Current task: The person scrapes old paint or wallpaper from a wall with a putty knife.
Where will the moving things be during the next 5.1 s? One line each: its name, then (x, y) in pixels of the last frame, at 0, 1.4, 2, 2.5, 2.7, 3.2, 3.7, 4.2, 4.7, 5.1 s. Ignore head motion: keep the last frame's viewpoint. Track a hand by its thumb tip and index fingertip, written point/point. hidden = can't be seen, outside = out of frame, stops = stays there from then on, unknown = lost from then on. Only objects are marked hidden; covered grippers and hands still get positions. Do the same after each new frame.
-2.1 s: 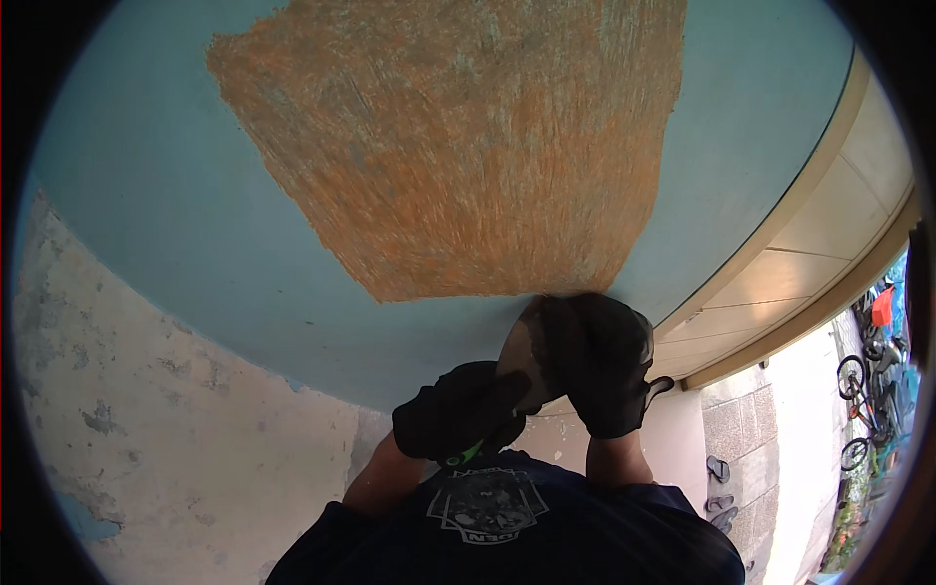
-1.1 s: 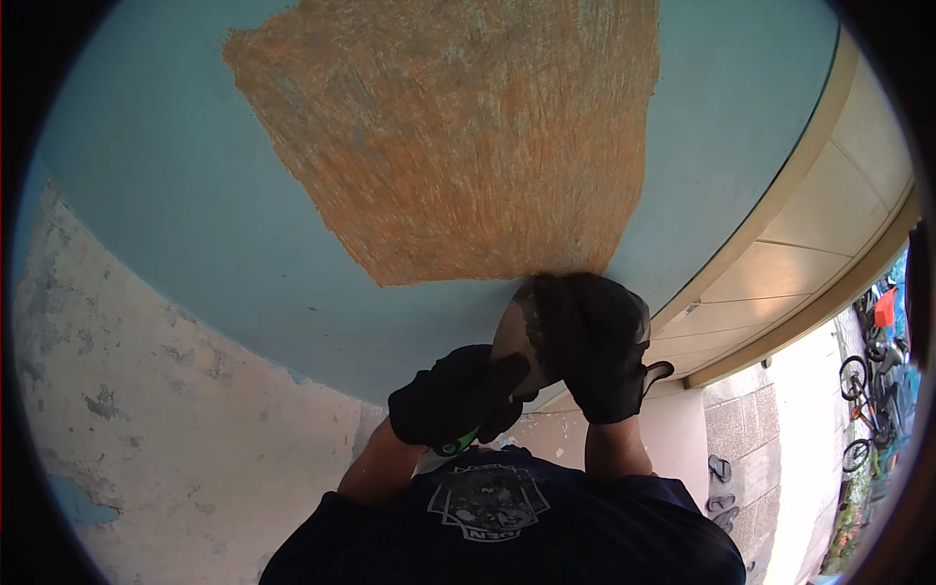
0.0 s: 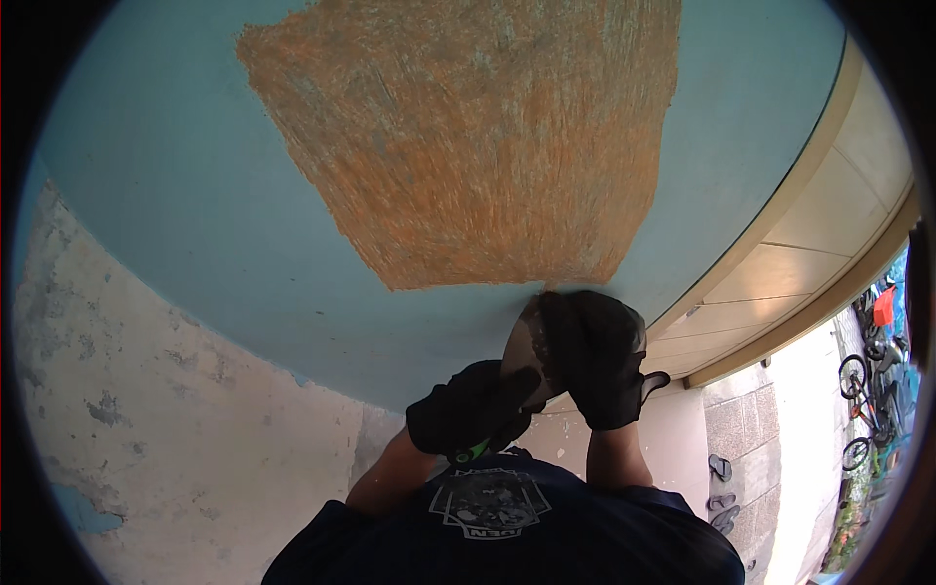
putty knife with green and black handle: (529, 366) (532, 367) (531, 365) (537, 371) (538, 367) (542, 356) (545, 349) (560, 401) (582, 423) (570, 396)
left hand: (521, 404)/(527, 365) (523, 412)/(535, 372) (533, 413)/(543, 366) (540, 428)/(548, 385) (537, 410)/(545, 370) (536, 403)/(544, 366) (544, 372)/(553, 373) (507, 425)/(515, 414) (445, 420)/(439, 415) (550, 455)/(565, 435)
right hand: (553, 307)/(557, 305) (557, 302)/(561, 304) (558, 308)/(560, 297) (561, 307)/(565, 307) (561, 306)/(561, 302) (563, 302)/(571, 297) (569, 300)/(575, 284) (574, 391)/(550, 368) (609, 404)/(569, 378) (597, 376)/(590, 325)

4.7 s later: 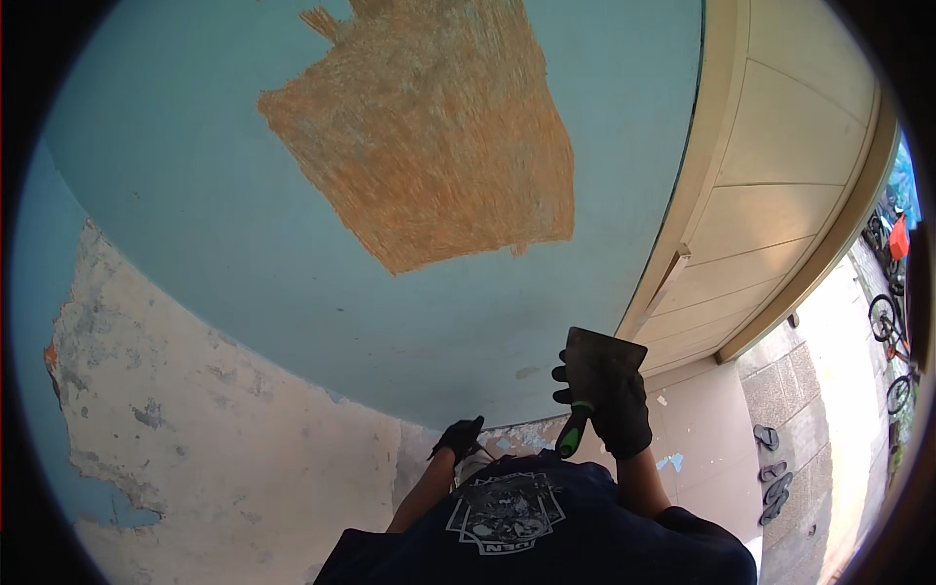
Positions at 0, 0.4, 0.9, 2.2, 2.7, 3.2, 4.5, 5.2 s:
putty knife with green and black handle: (592, 380) (574, 352) (566, 327) (557, 329) (563, 328) (571, 326) (570, 323) (577, 339)
left hand: (481, 422)/(475, 420) (570, 418)/(584, 401) (559, 397)/(574, 380) (552, 394)/(570, 376) (557, 394)/(572, 377) (552, 391)/(573, 374) (551, 402)/(547, 388) (638, 474)/(630, 467)
right hand: (612, 355)/(575, 343) (585, 320)/(573, 279) (642, 274)/(610, 298) (596, 278)/(589, 297) (600, 281)/(593, 296) (606, 284)/(597, 295) (615, 279)/(609, 276) (622, 282)/(615, 276)

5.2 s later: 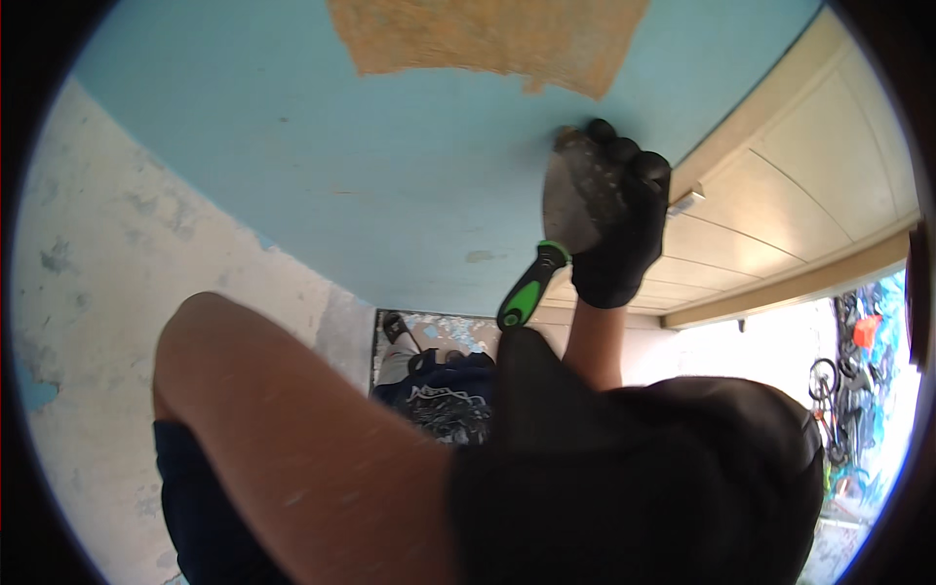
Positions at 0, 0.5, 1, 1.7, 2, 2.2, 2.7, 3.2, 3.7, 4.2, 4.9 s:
putty knife with green and black handle: (566, 228) (562, 201) (562, 190) (554, 198) (547, 198) (566, 209) (569, 202) (555, 200) (549, 201) (549, 201) (555, 205)
left hand: (633, 437)/(626, 425) (576, 435)/(579, 437) (545, 260)/(547, 252) (544, 278)/(543, 276) (541, 268)/(546, 272) (542, 279)/(544, 273) (558, 269)/(558, 282) (551, 278)/(551, 278) (544, 295)/(553, 279) (532, 289)/(542, 272) (541, 267)/(543, 269)
right hand: (643, 182)/(637, 172) (653, 155)/(636, 139) (639, 145)/(628, 139) (628, 141)/(608, 169) (609, 152)/(598, 169) (642, 157)/(610, 190) (651, 142)/(620, 180) (637, 140)/(594, 177) (627, 135)/(588, 175) (607, 132)/(593, 152) (609, 151)/(600, 159)

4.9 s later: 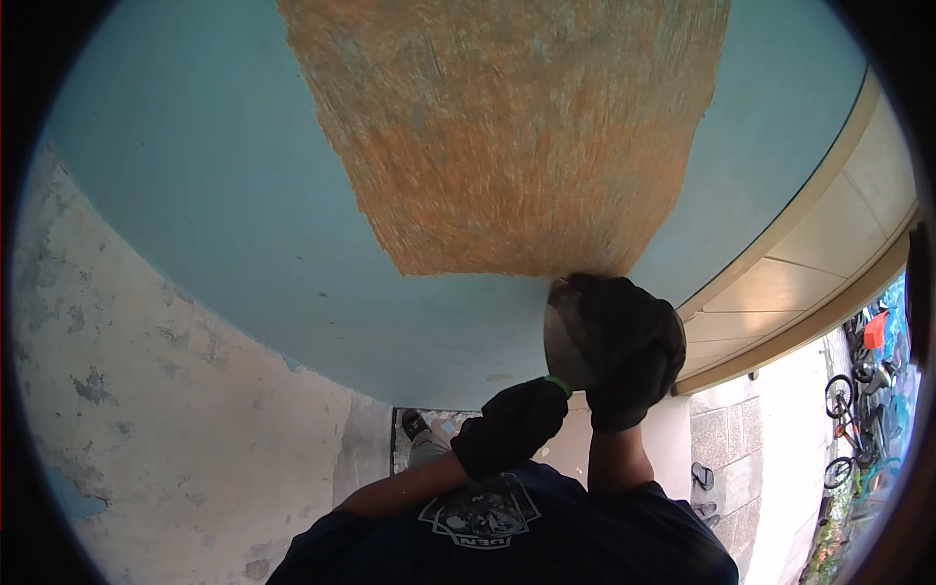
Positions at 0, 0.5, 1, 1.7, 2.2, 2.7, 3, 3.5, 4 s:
putty knife with green and black handle: (570, 361) (553, 354) (558, 360) (558, 358) (570, 361) (573, 364) (571, 366) (578, 364) (562, 360)
left hand: (558, 405)/(559, 404) (548, 402)/(542, 393) (549, 402)/(546, 400) (537, 420)/(541, 391) (551, 415)/(552, 402) (558, 425)/(553, 408) (556, 422)/(552, 407) (567, 415)/(563, 400) (554, 415)/(550, 395)
right hand: (618, 324)/(611, 337) (607, 323)/(598, 335) (625, 323)/(614, 347) (640, 322)/(626, 347) (651, 315)/(632, 350) (628, 338)/(622, 351) (623, 336)/(618, 352) (641, 327)/(634, 348) (626, 323)/(615, 343)

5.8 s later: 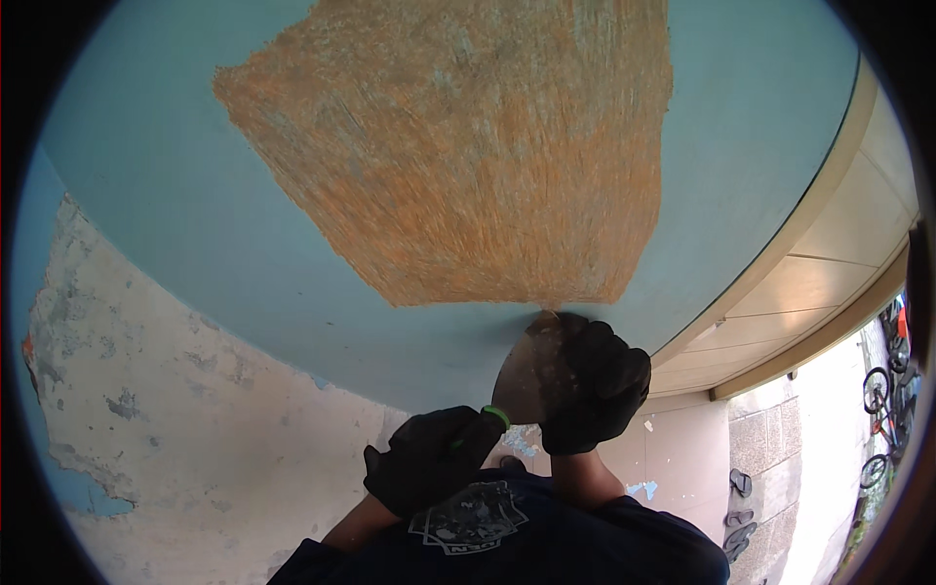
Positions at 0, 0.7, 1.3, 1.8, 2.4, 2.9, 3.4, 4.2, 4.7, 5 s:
putty knife with green and black handle: (522, 393) (525, 397) (537, 385) (548, 391) (567, 385) (629, 384) (609, 357) stops
left hand: (497, 428)/(482, 430) (498, 440)/(498, 424) (514, 424)/(518, 416) (529, 436)/(532, 414) (583, 410)/(594, 420) (625, 406)/(619, 408) (627, 390)/(613, 378) (622, 386)/(613, 352) (649, 407)/(609, 370) (646, 408)/(613, 368)
right hand: (627, 367)/(607, 394) (634, 363)/(612, 391) (625, 346)/(611, 381) (603, 359)/(600, 358) (616, 390)/(589, 371) (640, 429)/(638, 437) (731, 417)/(693, 377) (715, 380)/(661, 379) (692, 396)/(663, 386) (622, 386)/(652, 374)

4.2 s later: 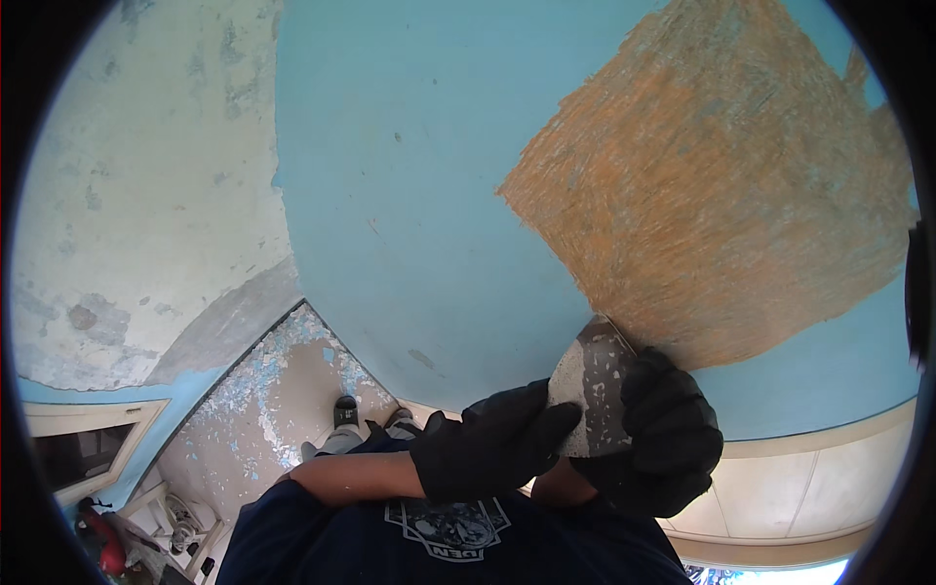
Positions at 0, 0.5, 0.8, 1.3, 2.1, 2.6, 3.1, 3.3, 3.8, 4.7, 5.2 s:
putty knife with green and black handle: (582, 407) (577, 412) (577, 411) (569, 397) (562, 385) (521, 321) (518, 312) (528, 332) (536, 355) (546, 368) (549, 361)
left hand: (553, 435)/(579, 404) (554, 470)/(560, 415) (552, 468)/(564, 416) (547, 459)/(568, 407) (528, 429)/(551, 379) (512, 388)/(528, 324) (506, 376)/(527, 315) (506, 402)/(524, 329) (508, 424)/(534, 345) (514, 419)/(538, 355) (517, 417)/(540, 352)
right hand: (702, 484)/(639, 458) (685, 485)/(637, 464) (628, 440)/(627, 449) (629, 420)/(634, 431) (650, 432)/(628, 432) (621, 328)/(595, 359) (611, 316)/(590, 328) (630, 315)/(595, 332) (654, 336)/(609, 368) (676, 361)/(628, 397) (675, 357)/(637, 397)

